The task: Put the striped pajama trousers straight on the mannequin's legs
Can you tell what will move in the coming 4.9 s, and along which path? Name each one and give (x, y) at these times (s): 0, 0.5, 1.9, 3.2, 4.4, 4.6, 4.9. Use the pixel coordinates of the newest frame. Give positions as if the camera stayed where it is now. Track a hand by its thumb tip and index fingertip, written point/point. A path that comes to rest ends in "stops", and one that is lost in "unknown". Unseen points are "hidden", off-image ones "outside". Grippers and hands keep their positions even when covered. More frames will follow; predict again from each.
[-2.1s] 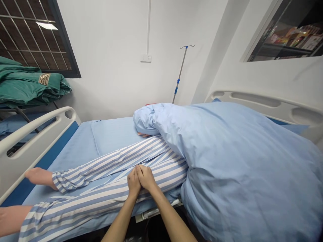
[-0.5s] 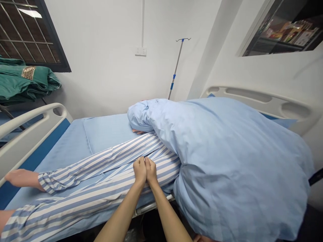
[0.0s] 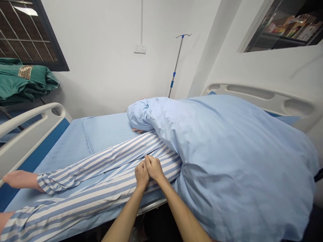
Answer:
left hand: (145, 160)/(148, 169) (149, 155)/(151, 163) (159, 154)/(162, 161) (162, 156)/(163, 165) (50, 196)/(56, 199) (51, 196)/(57, 199) (45, 197)/(54, 200)
right hand: (147, 157)/(147, 165) (153, 156)/(151, 163) (162, 152)/(163, 159) (168, 151)/(168, 157) (160, 153)/(162, 158) (143, 154)/(146, 160) (55, 185)/(63, 193)

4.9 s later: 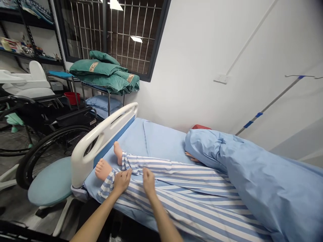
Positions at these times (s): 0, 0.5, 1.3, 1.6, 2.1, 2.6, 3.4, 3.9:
left hand: (130, 169)/(130, 176) (128, 166)/(128, 175) (131, 166)/(132, 173) (132, 168)/(132, 175) (135, 165)/(134, 174) (136, 169)/(137, 176) (142, 169)/(141, 176) (143, 170)/(143, 178)
right hand: (145, 168)/(144, 177) (130, 168)/(125, 174) (133, 166)/(129, 173) (134, 169)/(129, 175) (139, 168)/(134, 174) (139, 168)/(134, 175) (144, 169)/(139, 175) (145, 171)/(139, 177)

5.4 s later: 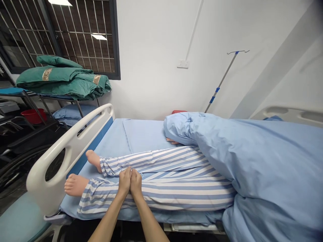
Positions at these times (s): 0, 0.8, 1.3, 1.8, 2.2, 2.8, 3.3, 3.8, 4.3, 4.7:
left hand: (130, 167)/(128, 178) (131, 171)/(132, 179) (135, 170)/(135, 179) (136, 171)/(138, 179) (140, 169)/(139, 178) (144, 172)/(144, 181) (150, 168)/(149, 177) (152, 172)/(152, 181) (155, 169)/(155, 178) (157, 172)/(158, 181)
right hand: (133, 169)/(130, 178) (133, 172)/(129, 179) (137, 171)/(134, 178) (138, 171)/(135, 179) (144, 170)/(140, 178) (147, 169)/(144, 178) (153, 170)/(150, 178) (155, 169)/(153, 177) (158, 171)/(154, 178) (161, 170)/(158, 178)

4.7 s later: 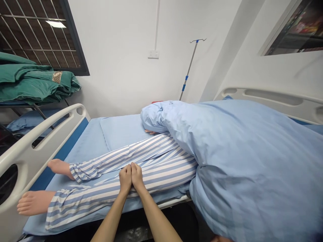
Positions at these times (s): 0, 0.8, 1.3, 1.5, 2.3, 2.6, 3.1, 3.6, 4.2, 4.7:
left hand: (130, 165)/(132, 173) (142, 161)/(143, 170) (141, 164)/(143, 173) (142, 164)/(145, 172) (149, 162)/(150, 170) (150, 162)/(152, 169) (155, 160)/(155, 168) (154, 160)/(156, 170) (161, 157)/(164, 166) (164, 157)/(166, 167)
right hand: (133, 163)/(131, 170) (145, 161)/(143, 167) (142, 162)/(142, 169) (144, 164)/(143, 171) (149, 161)/(148, 168) (152, 162)/(150, 168) (157, 159)/(155, 166) (158, 159)/(158, 167) (165, 157)/(165, 165) (167, 157)/(165, 164)

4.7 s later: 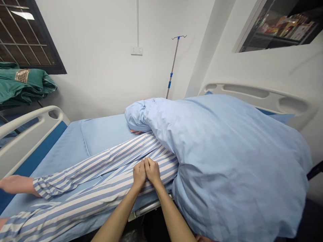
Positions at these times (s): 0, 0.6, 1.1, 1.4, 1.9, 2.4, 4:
left hand: (143, 159)/(146, 169) (150, 155)/(153, 165) (157, 152)/(158, 162) (157, 152)/(159, 162) (160, 152)/(162, 161) (161, 153)/(165, 161) unknown
right hand: (146, 159)/(145, 166) (152, 155)/(151, 163) (159, 154)/(157, 161) (162, 153)/(161, 160) (163, 152)/(161, 159) (164, 152)/(163, 158) (156, 155)/(158, 161)

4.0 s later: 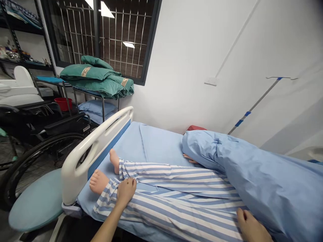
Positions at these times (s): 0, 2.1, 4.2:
mannequin leg in striped pajama trousers: (160, 174) (201, 140) (228, 141)
right hand: (239, 209)/(238, 219) (208, 85)/(186, 93) (241, 68)/(219, 77)

